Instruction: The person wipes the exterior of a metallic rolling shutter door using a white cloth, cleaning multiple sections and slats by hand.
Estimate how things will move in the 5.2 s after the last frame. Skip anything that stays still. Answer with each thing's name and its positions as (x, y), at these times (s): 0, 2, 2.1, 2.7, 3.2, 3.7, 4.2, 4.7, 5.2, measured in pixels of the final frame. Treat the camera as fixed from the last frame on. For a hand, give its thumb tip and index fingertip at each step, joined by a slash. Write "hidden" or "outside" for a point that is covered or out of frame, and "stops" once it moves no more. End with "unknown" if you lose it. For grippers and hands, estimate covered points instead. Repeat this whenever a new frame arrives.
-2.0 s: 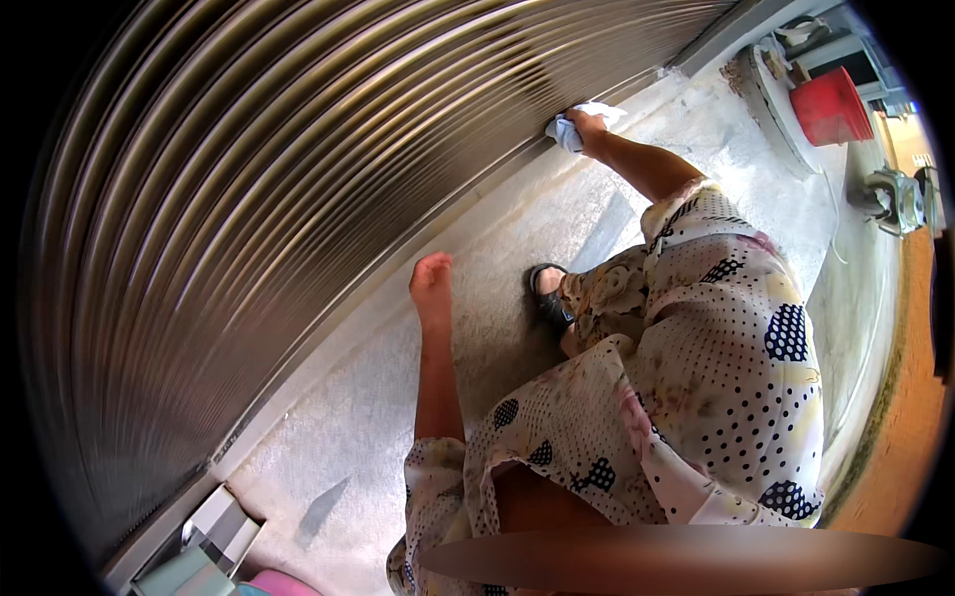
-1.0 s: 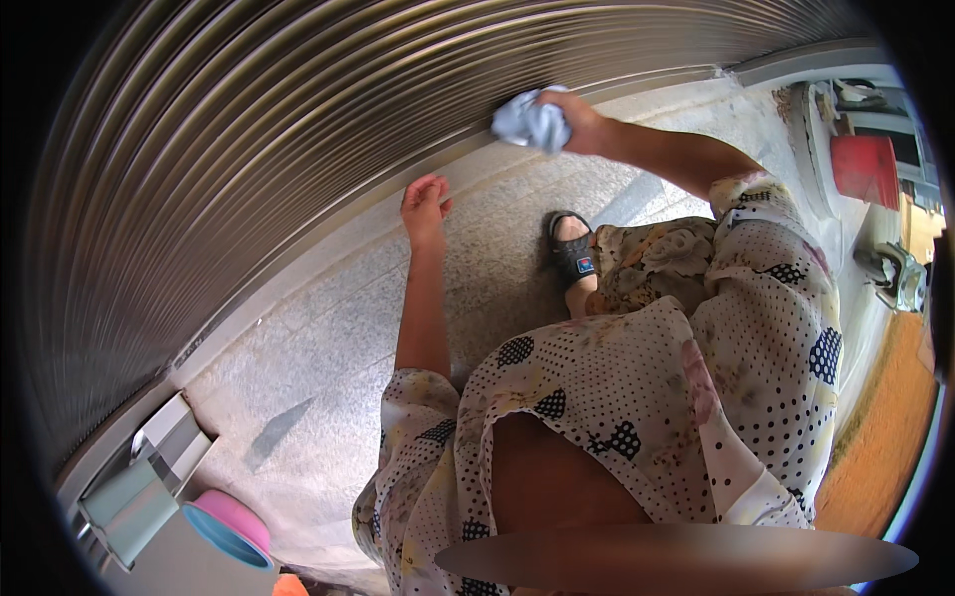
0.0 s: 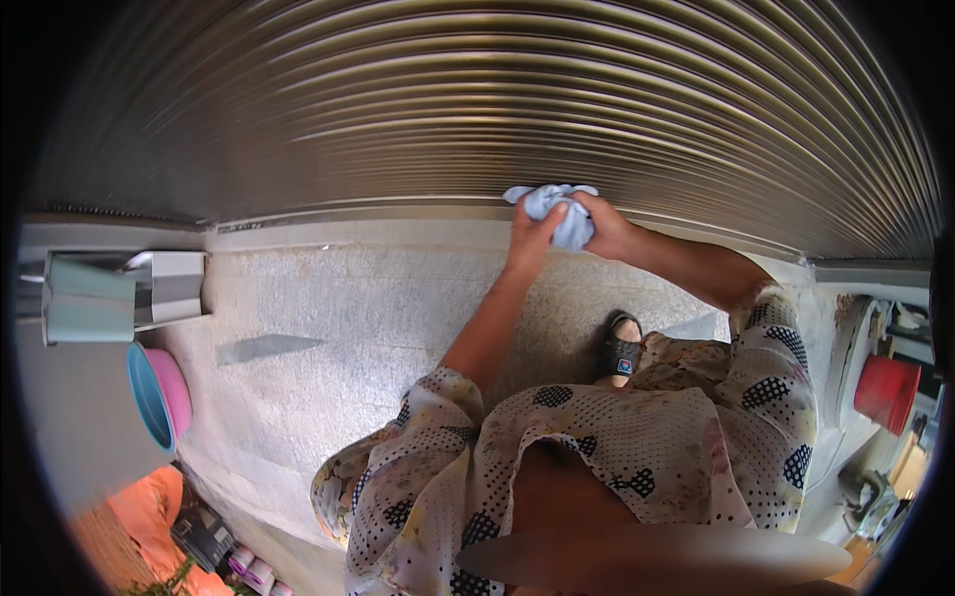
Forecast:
white cloth: (558, 212) (614, 201) (615, 200) (443, 156) (568, 149) (510, 169) (383, 99) (271, 129) (141, 157)
left hand: (562, 206)/(545, 189) (618, 231)/(605, 173) (618, 235)/(606, 174) (436, 176)/(388, 152) (578, 172)/(565, 137) (489, 195)/(504, 192) (393, 149)/(393, 110) (280, 145)/(274, 132) (143, 142)/(110, 165)
right hand: (568, 191)/(550, 194) (623, 198)/(591, 187) (624, 199)/(591, 188) (571, 205)/(533, 187) (549, 277)/(533, 277) (532, 272)/(515, 275) (512, 257)/(492, 258) (433, 191)/(408, 191) (436, 213)/(415, 199)

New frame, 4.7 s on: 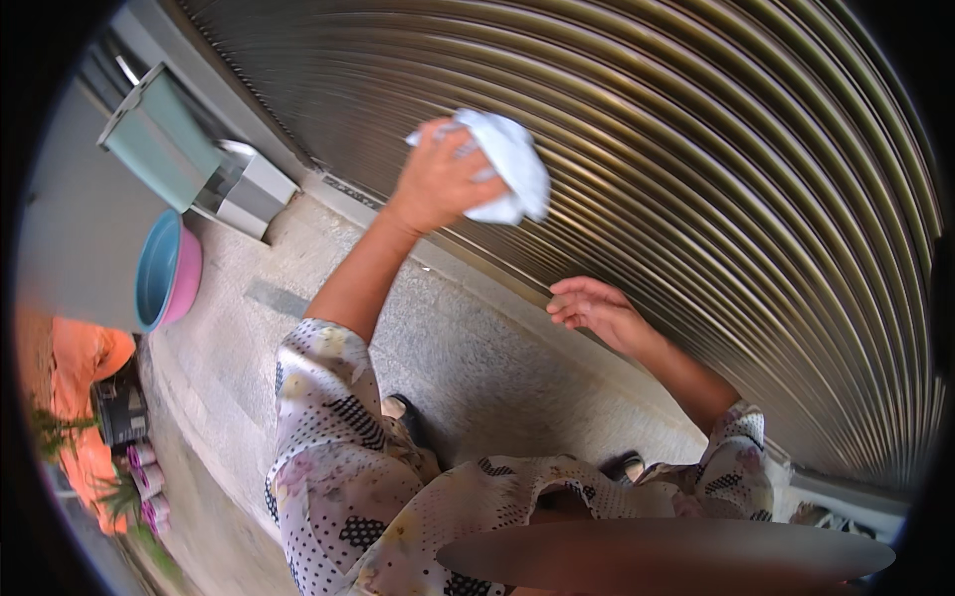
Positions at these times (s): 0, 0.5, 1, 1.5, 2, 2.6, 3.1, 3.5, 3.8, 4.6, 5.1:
white cloth: (495, 164) (372, 79) (508, 112) (717, 223) (887, 374) (311, 4) (498, 54) (668, 188) (934, 343) hidden hidden
left hand: (490, 181)/(501, 172) (384, 66)/(337, 53) (517, 117)/(485, 74) (713, 246)/(758, 226) (852, 423)/(857, 419) (323, 6)/outside (491, 82)/(459, 4) (543, 235)/(595, 137) (515, 155)/(546, 121) (523, 88)/(536, 81) (408, 38)/(411, 26)
right hand: (575, 300)/(551, 285) (569, 318)/(554, 295) (519, 355)/(502, 312) (445, 508)/(364, 477) (544, 574)/(443, 572) (575, 316)/(558, 267) (489, 199)/(563, 75) (713, 223)/(724, 158) unknown

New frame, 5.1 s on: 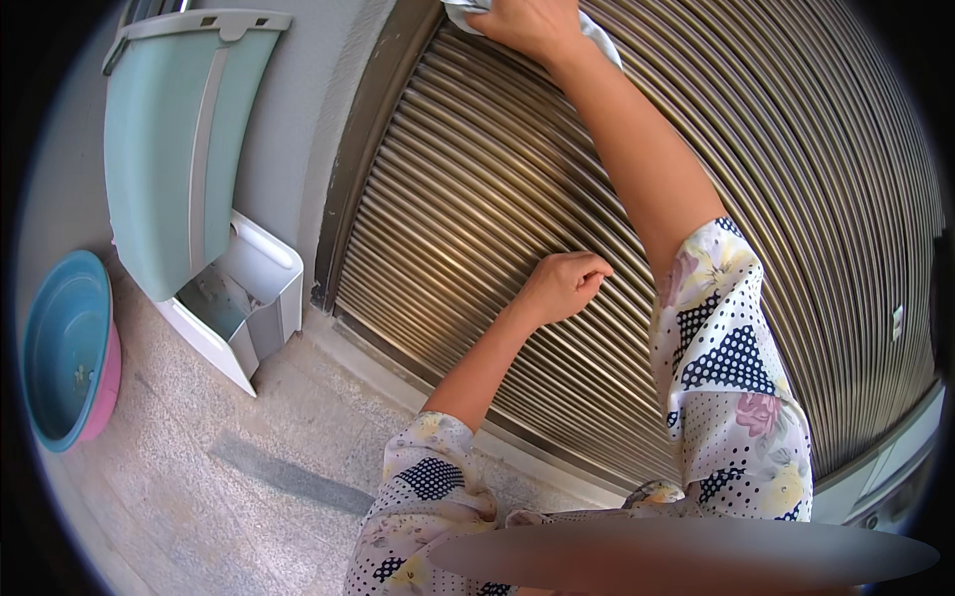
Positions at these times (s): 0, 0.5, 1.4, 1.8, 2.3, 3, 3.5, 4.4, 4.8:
white cloth: (530, 18) (444, 109) (549, 194) (514, 176) (484, 175) (350, 278) (332, 320) (410, 382) (345, 318)
left hand: (598, 274)/(605, 269) (489, 205)/(491, 194) (561, 207)/(510, 161) (508, 182)/(494, 145) (531, 184)/(535, 151) (356, 271)/(329, 268) (332, 304)/(311, 306) (398, 365)/(382, 360) (344, 300)/(318, 305)
right hand: (493, 15)/outside (419, 109)/(392, 67) (536, 255)/(558, 182) (647, 310)/(647, 286) (660, 331)/(652, 316) (673, 331)/(663, 317) (678, 341)/(671, 327) (648, 332)/(643, 326) (648, 335)/(641, 332)

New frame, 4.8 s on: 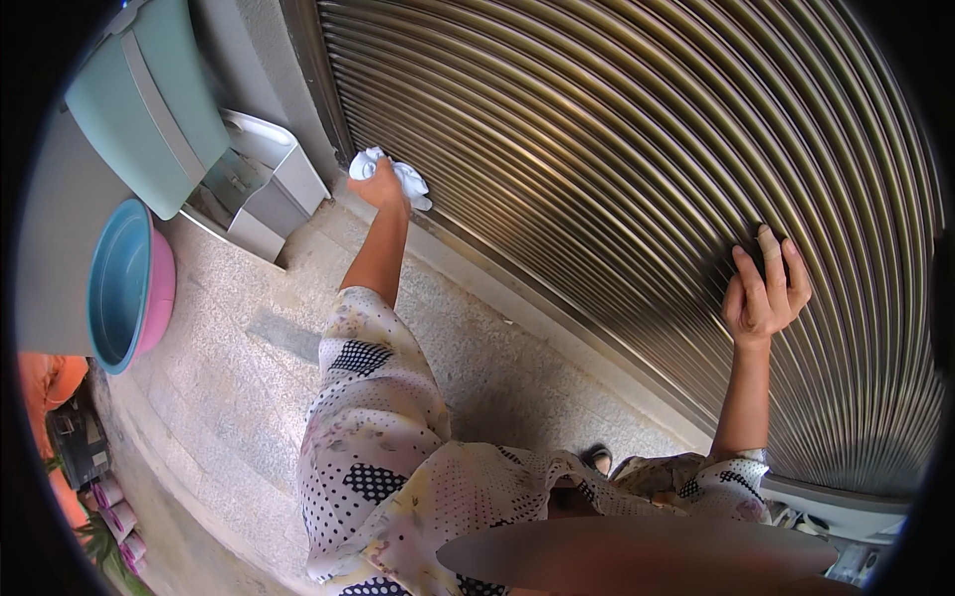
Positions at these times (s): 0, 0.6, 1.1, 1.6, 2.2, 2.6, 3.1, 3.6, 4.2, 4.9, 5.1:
white cloth: (388, 176) (386, 149) (423, 169) (401, 143) (390, 122) (613, 224) (641, 202) (380, 48) (374, 49) (392, 61) (401, 68)
left hand: (384, 157)/(359, 165) (391, 139)/(360, 130) (429, 155)/(402, 137) (415, 129)/(384, 116) (402, 109)/(368, 98) (614, 243)/(649, 247) (636, 234)/(668, 211) (420, 45)/(381, 18) (392, 34)/(339, 17) (419, 71)/(401, 24) (425, 77)/(411, 31)
right hand: (747, 258)/(738, 248) (747, 263)/(740, 255) (744, 260)/(740, 250) (712, 272)/(707, 263) (668, 409)/(658, 400) (651, 423)/(642, 391) (650, 430)/(643, 395) (646, 426)/(638, 390) (630, 415)/(619, 377) stops

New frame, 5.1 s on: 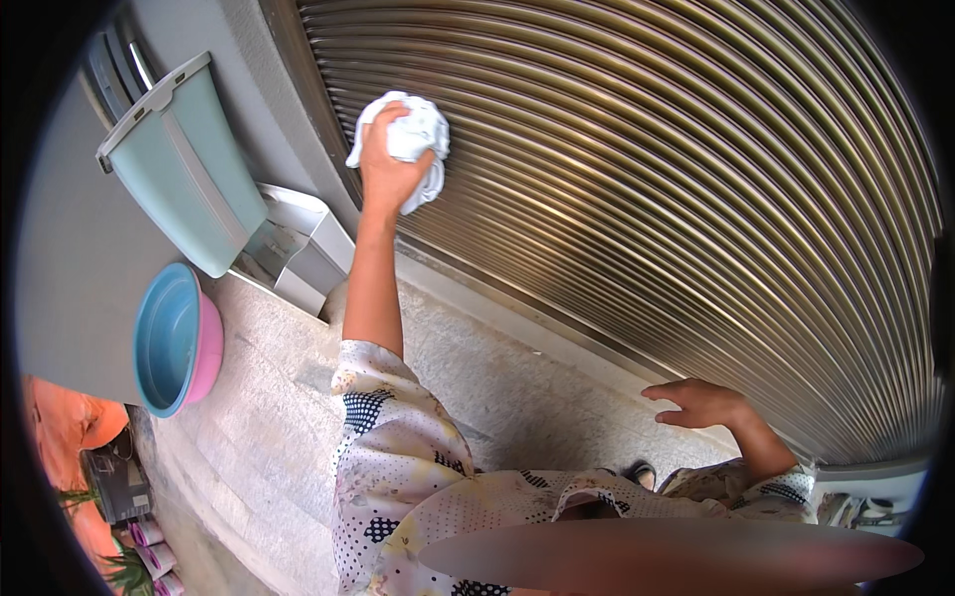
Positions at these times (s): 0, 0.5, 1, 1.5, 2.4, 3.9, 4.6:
white cloth: (406, 142) (391, 150) (493, 119) (455, 88) (464, 60) hidden outside
left hand: (426, 147)/(407, 111) (411, 150)/(392, 116) (517, 141)/(506, 101) (478, 95)/(449, 56) (479, 45)/(434, 9) (724, 253)/(740, 234) (736, 254)/(751, 238)
right hand: (656, 420)/(642, 391) (654, 418)/(639, 389) (653, 418)/(639, 390) (658, 424)/(644, 397) (641, 400)/(624, 368) unknown

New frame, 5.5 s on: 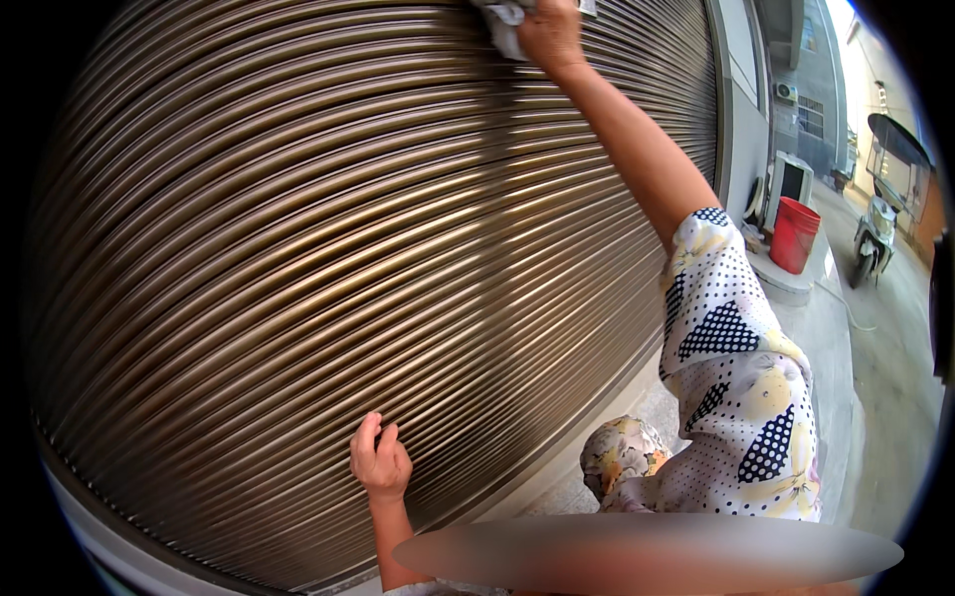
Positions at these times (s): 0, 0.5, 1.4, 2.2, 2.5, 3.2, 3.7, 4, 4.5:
white cloth: (510, 22) (660, 119) (178, 212) (626, 106) (677, 189) (324, 259) (132, 496) (182, 507) (101, 265)
left hand: (380, 430)/(390, 423) (382, 437)/(390, 425) (403, 420)/(408, 414) (391, 433)/(396, 427) (382, 443)/(394, 430) (416, 404)/(415, 400) (435, 388)/(435, 372) (429, 392)/(421, 375) (403, 429)/(405, 431)
right hand: outside (651, 114)/(671, 111) (200, 222)/(159, 190) (625, 112)/(632, 95) (660, 178)/(683, 181) (334, 283)/(319, 229) (133, 479)/(109, 494) (185, 508)/(178, 524) (121, 239)/(84, 250)

